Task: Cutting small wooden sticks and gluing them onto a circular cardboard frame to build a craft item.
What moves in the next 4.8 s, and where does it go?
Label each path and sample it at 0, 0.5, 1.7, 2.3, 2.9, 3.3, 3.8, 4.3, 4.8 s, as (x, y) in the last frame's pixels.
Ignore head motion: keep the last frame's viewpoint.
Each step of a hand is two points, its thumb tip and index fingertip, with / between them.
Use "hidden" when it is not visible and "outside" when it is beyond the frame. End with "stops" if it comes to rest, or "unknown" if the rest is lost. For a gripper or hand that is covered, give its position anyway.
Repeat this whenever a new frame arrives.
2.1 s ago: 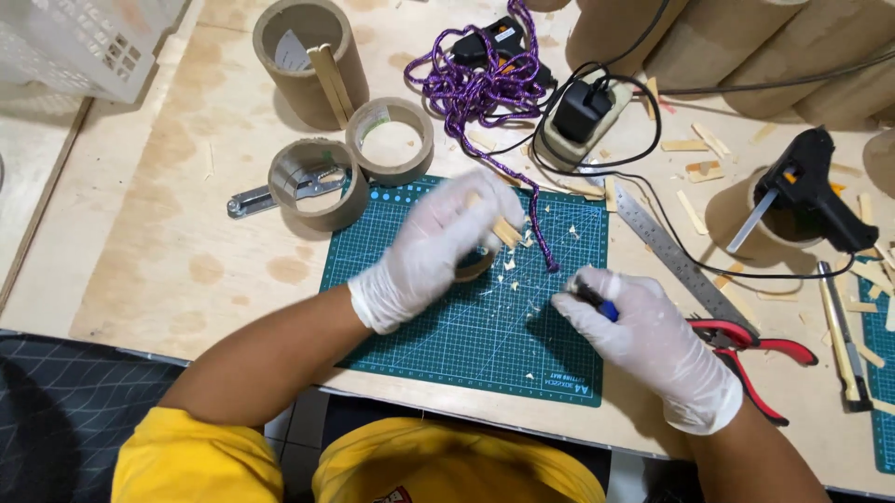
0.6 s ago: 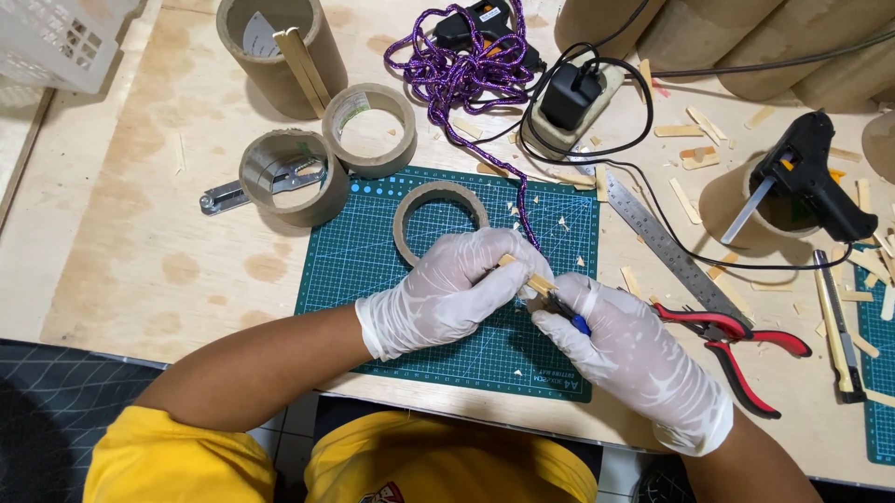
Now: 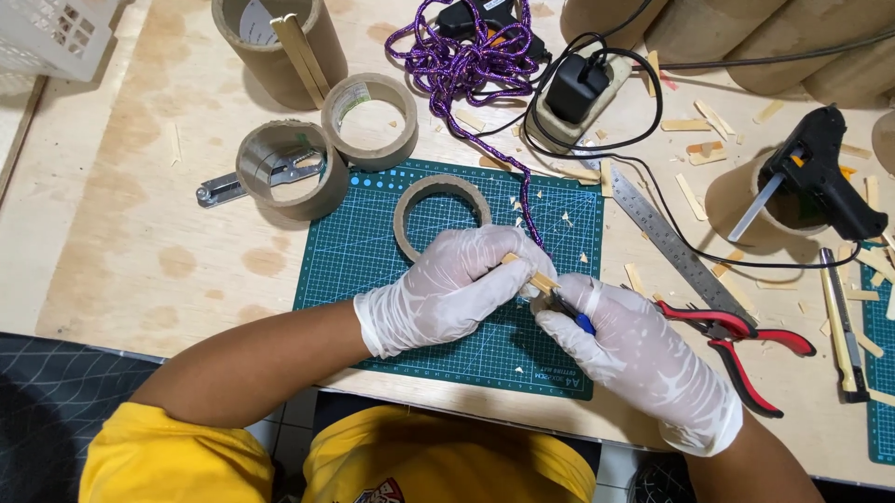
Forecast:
small notched wooden stick: (531, 274) (531, 273) (550, 276) (568, 282) (562, 271) (560, 276) (564, 283) (568, 286) (691, 358)
blue-handled flush cutters: (575, 314) (576, 314) (626, 287) (635, 293) (608, 249) (606, 257) stops
left hand: (528, 264)/(548, 277) (527, 262)/(550, 279) (545, 285)/(554, 276) (545, 304)/(548, 309) (548, 288)/(547, 285) (545, 292)/(545, 292) (545, 295)/(543, 300) (555, 301)/(549, 290) (515, 271)/(507, 264)
right hand: (545, 316)/(532, 297) (544, 316)/(537, 288) (571, 281)/(570, 270) (588, 267)/(585, 249) (588, 246)/(597, 209) (583, 268)/(586, 254) (592, 268)/(596, 272) (585, 286)/(589, 274) (629, 332)/(622, 323)

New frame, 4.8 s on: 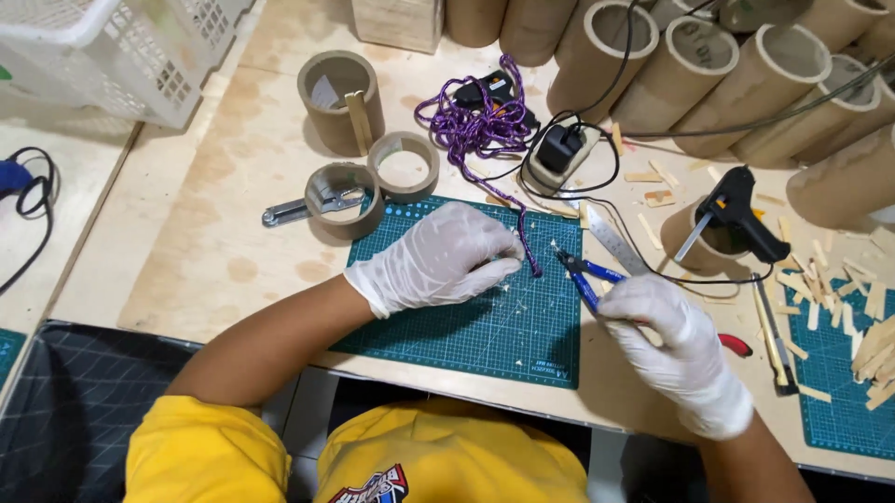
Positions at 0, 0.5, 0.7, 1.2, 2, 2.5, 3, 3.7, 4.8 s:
small notched wooden stick: (646, 333) (621, 378) (613, 393) (516, 283) (529, 290) (503, 296) (493, 295) (491, 296) (483, 288)
cardboard ring with glued sticks: (459, 236) (457, 237) (478, 242) (490, 270) (490, 285) (487, 299) (480, 297) (479, 300) (475, 283)
left hand: (521, 265)/(514, 263) (463, 276)/(468, 260) (480, 275)/(468, 267) (494, 301)/(497, 286) (484, 309)/(490, 323) (482, 313)/(487, 341) (490, 312)/(485, 339) (478, 315)/(487, 332) (484, 314)/(493, 308)
right hand: (603, 318)/(597, 310) (615, 411)/(604, 388) (611, 373)/(601, 362) (524, 283)/(519, 272) (545, 277)/(528, 266) (502, 285)/(481, 260) (493, 290)/(468, 261) (490, 288)/(459, 266) (474, 278)/(450, 253)

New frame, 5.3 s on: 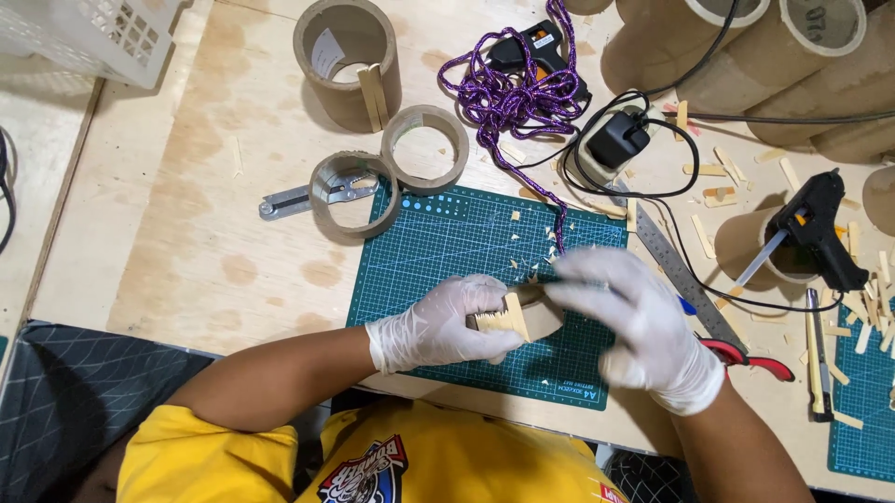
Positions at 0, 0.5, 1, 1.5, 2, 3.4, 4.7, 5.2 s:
small notched wooden stick: (516, 314) (515, 305) (520, 326) (530, 345) (508, 293) (552, 260) stops
cardboard ring with glued sticks: (520, 313) (521, 306) (527, 319) (531, 318) (517, 284) (511, 272) (504, 267) (502, 265)
black hot glue gun: (815, 228) (815, 228) (815, 228) (815, 228) (817, 221) (589, 347) stops
left hand: (525, 333)/(519, 311) (521, 331)/(527, 314) (529, 348)/(518, 332) (531, 356)/(536, 356) (520, 317)/(517, 325) (507, 318)/(514, 292) (511, 323)/(515, 292) (508, 316)/(507, 291)
right hand: (609, 380)/(548, 293) (541, 370)/(534, 313) (576, 375)/(537, 323) (576, 367)/(544, 345) (815, 259)/(814, 224) (576, 377)/(568, 348) (573, 377)/(572, 337) (567, 377)/(555, 346)

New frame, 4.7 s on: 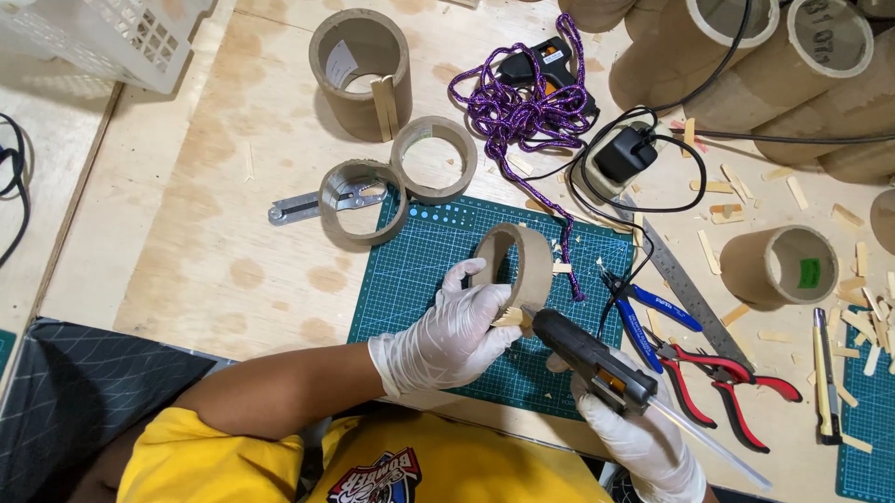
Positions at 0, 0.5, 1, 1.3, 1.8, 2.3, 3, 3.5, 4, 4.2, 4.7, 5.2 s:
small notched wooden stick: (561, 268) (561, 268) (561, 268) (561, 268) (561, 268) (561, 268) (561, 268) (573, 269) (586, 269) (585, 269) (584, 276) (562, 291)
cardboard ring with glued sticks: (512, 274) (509, 272) (510, 273) (509, 272) (510, 271) (512, 272) (502, 247) (503, 249) (507, 251) (508, 250) (520, 265) (525, 288)
black hot glue gun: (594, 361) (593, 361) (593, 363) (595, 364) (598, 363) (724, 303) (822, 256) stops
left hand: (517, 331)/(522, 299) (515, 323)/(514, 298) (516, 324)/(514, 300) (515, 324)/(515, 301) (515, 325)/(514, 302) (507, 316)/(514, 304) (499, 287)/(516, 285) (511, 295)/(516, 268) (508, 289)/(518, 268) (509, 289)/(520, 270) (519, 300)/(529, 265) (528, 322)/(536, 285)
right hand: (578, 387)/(578, 346) (573, 386)/(561, 355) (574, 386)/(564, 350) (578, 386)/(569, 352) (578, 391)/(570, 360) (726, 343)/(742, 289) (618, 307)/(587, 289) (563, 274)/(546, 258) (580, 287)/(576, 239) (590, 279)/(580, 237) (587, 285)/(584, 243) (565, 282)/(547, 255)

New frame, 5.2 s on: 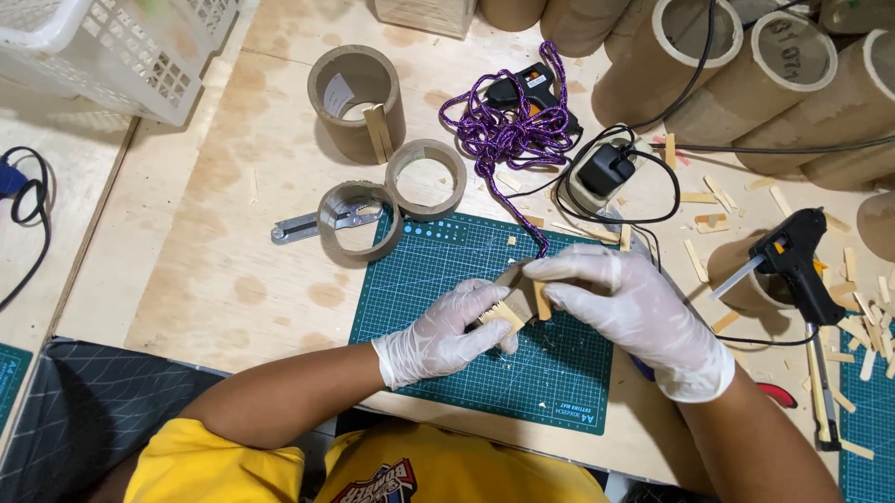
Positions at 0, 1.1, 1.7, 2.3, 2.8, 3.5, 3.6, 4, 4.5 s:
small notched wooden stick: (541, 299) (513, 301) (566, 291) (536, 294) (525, 294) (520, 295) (524, 294) (534, 290) (596, 303)
cardboard ring with glued sticks: (512, 299) (508, 299) (492, 264) (506, 273) (509, 275) (508, 276) (507, 278) (505, 276) (539, 276)
left hand: (516, 331)/(523, 295) (510, 320)/(514, 301) (495, 301)/(515, 303) (510, 318)/(509, 272) (511, 321)/(510, 278) (510, 322)/(509, 284) (510, 322)/(510, 282) (510, 322)/(512, 281) (530, 310)/(542, 307)
right hand: (546, 291)/(528, 266) (506, 285)/(490, 270) (585, 299)/(588, 278) (550, 308)/(561, 287) (544, 309)/(551, 288) (537, 311)/(541, 290) (544, 309)/(547, 290) (551, 305)/(555, 286) (601, 309)/(589, 290)

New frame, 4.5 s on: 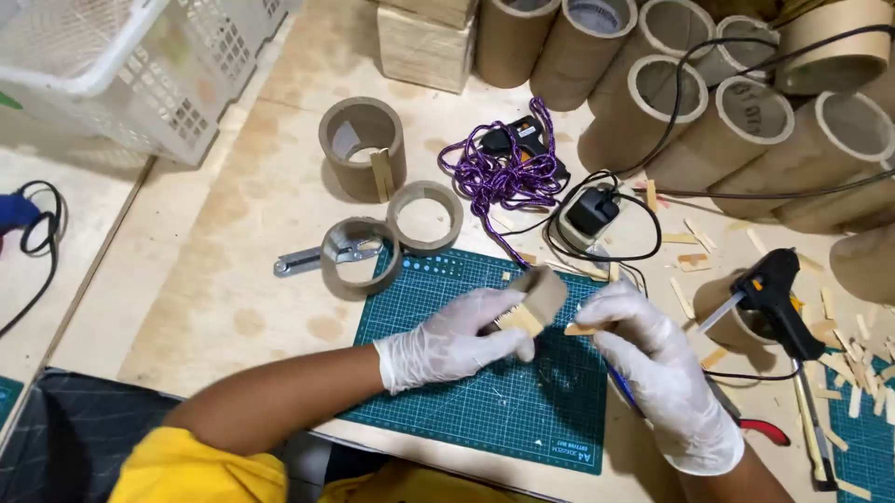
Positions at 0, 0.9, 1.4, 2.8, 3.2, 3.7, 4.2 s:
small notched wooden stick: (586, 328) (554, 294) (532, 326) (526, 332) stops
cardboard ring with glued sticks: (531, 303) (527, 326) (518, 327) (517, 334) stops
left hand: (523, 336)/(535, 334) (515, 342)/(536, 331) (509, 341)/(529, 334) (510, 342)/(524, 341) (512, 344)/(518, 349) stops
right hand: (591, 335)/(580, 317) (549, 304)/(537, 258) (535, 320)/(526, 299) (527, 323)/(519, 307) (524, 324)/(516, 307) (518, 325)/(513, 313) (517, 325)/(514, 315)

